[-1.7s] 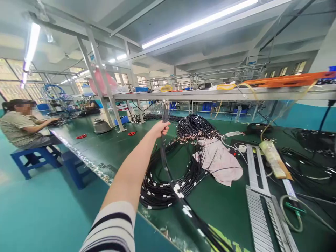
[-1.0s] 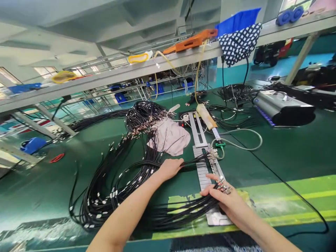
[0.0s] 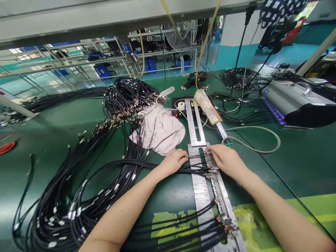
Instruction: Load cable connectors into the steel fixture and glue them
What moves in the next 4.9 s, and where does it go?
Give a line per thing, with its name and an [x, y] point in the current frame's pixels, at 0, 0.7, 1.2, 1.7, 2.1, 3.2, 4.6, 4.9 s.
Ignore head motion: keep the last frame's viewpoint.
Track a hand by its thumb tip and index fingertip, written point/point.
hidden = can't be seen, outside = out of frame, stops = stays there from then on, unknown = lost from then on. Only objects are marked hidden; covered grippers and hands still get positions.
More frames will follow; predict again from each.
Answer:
bundle of black cables with metal connectors: [126, 163] [132, 161] [130, 161] [131, 161] [131, 162] [135, 161] [133, 160] [133, 157]
left hand: [187, 158]/[189, 161] [178, 150]/[179, 154] [179, 150]/[186, 150] [181, 153]/[191, 153] [182, 155]/[190, 154] [186, 156]/[185, 160] [189, 165]/[189, 167] [184, 158]/[183, 161]
right hand: [214, 153]/[207, 150] [213, 155]/[206, 152] [214, 154]/[203, 150] [212, 155]/[205, 154] [211, 155]/[198, 152] [215, 156]/[201, 155] [217, 159]/[207, 162] [216, 155]/[205, 152]

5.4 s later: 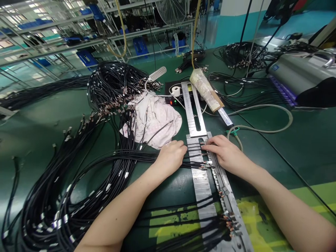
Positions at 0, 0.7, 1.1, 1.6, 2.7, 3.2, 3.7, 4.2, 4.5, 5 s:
bundle of black cables with metal connectors: [123, 155] [124, 156] [123, 156] [123, 156] [121, 161] [122, 159] [124, 157] stops
left hand: [184, 150]/[181, 155] [183, 155]/[185, 155] [182, 150]/[183, 155] [183, 154]/[185, 158] [185, 158]/[184, 162] [184, 156]/[185, 159] [185, 153]/[184, 157] [187, 154]/[186, 158] [189, 154]/[188, 159] [186, 156]/[189, 157]
right hand: [217, 149]/[202, 148] [214, 149]/[200, 149] [217, 144]/[204, 139] [216, 149]/[202, 150] [218, 149]/[201, 144] [221, 159]/[208, 158] [219, 165]/[212, 168] [221, 167]/[212, 169] [222, 166]/[210, 166] [218, 160]/[201, 157]

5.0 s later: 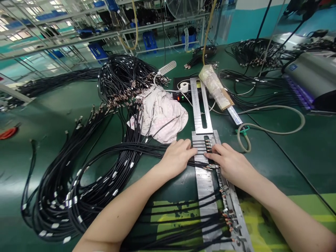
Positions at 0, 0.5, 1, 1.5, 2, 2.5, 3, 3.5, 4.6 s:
left hand: [190, 152]/[194, 154] [189, 160]/[189, 161] [187, 154]/[185, 158] [186, 154]/[185, 158] [188, 157]/[195, 155] [189, 164]/[195, 159] [191, 158]/[188, 162] [193, 159]/[189, 163] [199, 170]/[193, 169]
right hand: [223, 159]/[206, 155] [222, 156]/[206, 155] [233, 155]/[217, 148] [228, 156]/[216, 153] [226, 162]/[206, 158] [221, 159]/[206, 159] [229, 155]/[214, 148] [226, 162]/[209, 160] [221, 169]/[207, 173]

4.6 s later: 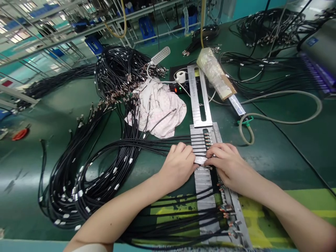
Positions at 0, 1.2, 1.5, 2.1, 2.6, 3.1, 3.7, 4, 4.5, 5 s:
left hand: [198, 164]/[192, 164] [189, 167]/[186, 167] [193, 161]/[191, 165] [196, 159]/[193, 164] [185, 163]/[196, 161] [187, 165]/[188, 164] [193, 163]/[192, 170] [196, 165]/[195, 173] [197, 164]/[196, 171] [191, 174]/[195, 166]
right hand: [220, 163]/[206, 168] [225, 153]/[208, 148] [228, 152]/[211, 146] [223, 158]/[209, 157] [216, 165]/[208, 163] [225, 156]/[208, 153] [230, 155]/[215, 151] [226, 160]/[212, 158] [225, 165]/[208, 165] [216, 172]/[210, 169]

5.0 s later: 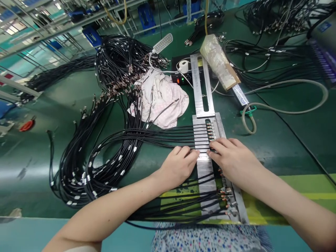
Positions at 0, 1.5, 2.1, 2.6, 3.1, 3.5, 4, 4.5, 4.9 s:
left hand: [193, 161]/[197, 154] [190, 154]/[192, 158] [192, 152]/[193, 156] [190, 156]/[201, 155] [193, 165]/[202, 155] [192, 179]/[191, 180] [183, 160]/[185, 164] [188, 160]/[187, 164] [190, 162]/[189, 165]
right hand: [217, 159]/[211, 156] [234, 154]/[215, 155] [234, 157]/[214, 156] [228, 158]/[222, 163] [220, 160]/[211, 160] [231, 152]/[213, 151] [233, 154]/[216, 154] [233, 154]/[216, 155] [229, 159]/[210, 160]

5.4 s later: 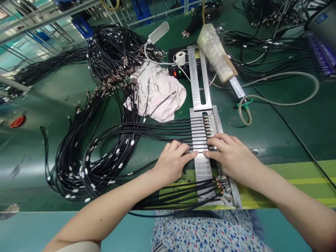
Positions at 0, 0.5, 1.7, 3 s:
bundle of black cables with metal connectors: [134, 130] [130, 136] [131, 133] [131, 137]
left hand: [184, 157]/[196, 152] [192, 187]/[189, 188] [189, 158]/[188, 161] [179, 180]/[185, 177]
right hand: [221, 156]/[206, 154] [228, 153]/[211, 153] [228, 156]/[215, 158] [226, 154]/[211, 155]

